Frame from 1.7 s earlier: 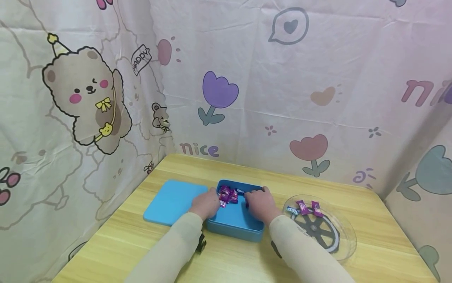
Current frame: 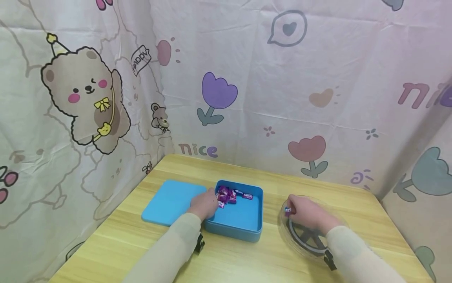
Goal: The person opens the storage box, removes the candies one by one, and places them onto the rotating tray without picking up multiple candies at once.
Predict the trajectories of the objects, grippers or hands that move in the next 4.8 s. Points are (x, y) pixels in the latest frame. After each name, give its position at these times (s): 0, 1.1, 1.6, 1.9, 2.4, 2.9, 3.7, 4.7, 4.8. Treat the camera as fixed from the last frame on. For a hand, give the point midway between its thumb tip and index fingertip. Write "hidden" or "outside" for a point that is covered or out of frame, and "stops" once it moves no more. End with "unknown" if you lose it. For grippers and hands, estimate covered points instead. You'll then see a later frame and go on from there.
purple wrapped candy: (248, 197) (248, 197) (248, 197) (248, 197) hidden hidden hidden (240, 206) (244, 202)
right hand: (287, 215) (276, 206) (250, 198) (243, 198) (238, 201) (239, 205) (238, 209) (234, 210) (238, 206)

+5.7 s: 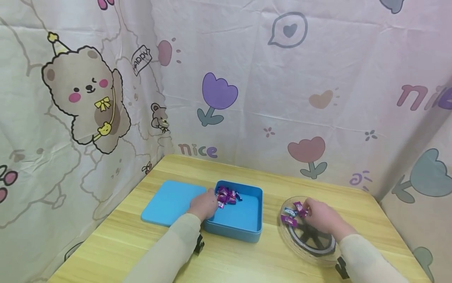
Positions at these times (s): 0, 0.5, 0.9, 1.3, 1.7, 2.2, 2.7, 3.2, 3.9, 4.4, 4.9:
purple wrapped candy: (305, 211) (299, 215) (298, 215) (299, 217) (300, 218) stops
dark blue wrapped candy: (239, 197) (239, 197) (239, 197) (239, 197) (239, 197) (239, 197) (238, 197) (238, 198) (240, 202) (272, 199) (307, 210)
right hand: (303, 216) (297, 219) (295, 219) (287, 210) (264, 203) (242, 197) (232, 200) (235, 205) (237, 206) (270, 204) (309, 216)

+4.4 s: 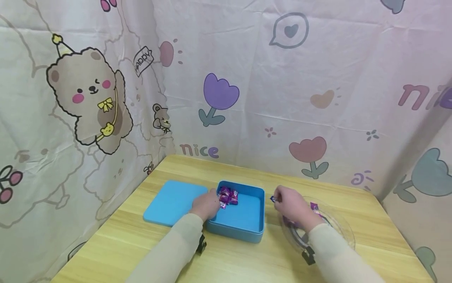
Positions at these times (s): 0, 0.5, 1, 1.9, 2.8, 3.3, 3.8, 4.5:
dark blue wrapped candy: (274, 199) (309, 210) (312, 217) (313, 217) stops
right hand: (272, 204) (310, 215) (313, 222) (313, 217) (264, 202) (242, 196) (229, 196) (232, 203)

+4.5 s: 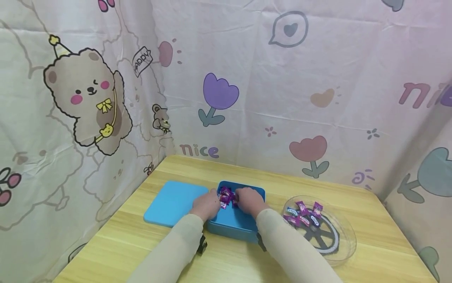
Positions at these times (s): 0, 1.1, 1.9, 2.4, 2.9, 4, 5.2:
purple wrapped candy: (237, 197) (286, 201) (314, 226) (313, 227) hidden (314, 228) (314, 228)
right hand: (232, 203) (282, 203) (312, 230) (313, 229) (295, 219) (234, 206) (230, 213)

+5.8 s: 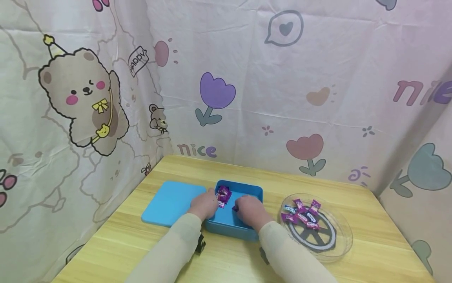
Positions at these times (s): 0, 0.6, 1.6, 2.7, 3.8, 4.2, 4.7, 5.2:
purple wrapped candy: (235, 208) (242, 201) (293, 229) (297, 231) stops
right hand: (231, 212) (238, 204) (292, 231) (284, 224) (222, 209) (213, 212) (215, 215) (220, 213)

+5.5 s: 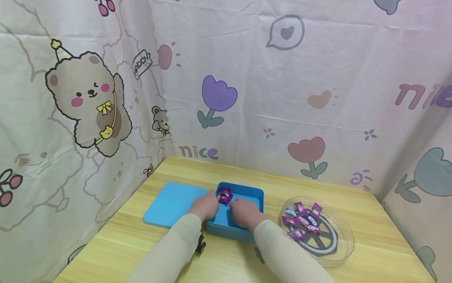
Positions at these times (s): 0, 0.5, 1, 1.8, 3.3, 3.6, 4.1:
right hand: (226, 213) (228, 213) (230, 216) (231, 216) (310, 244) (308, 248) (306, 239)

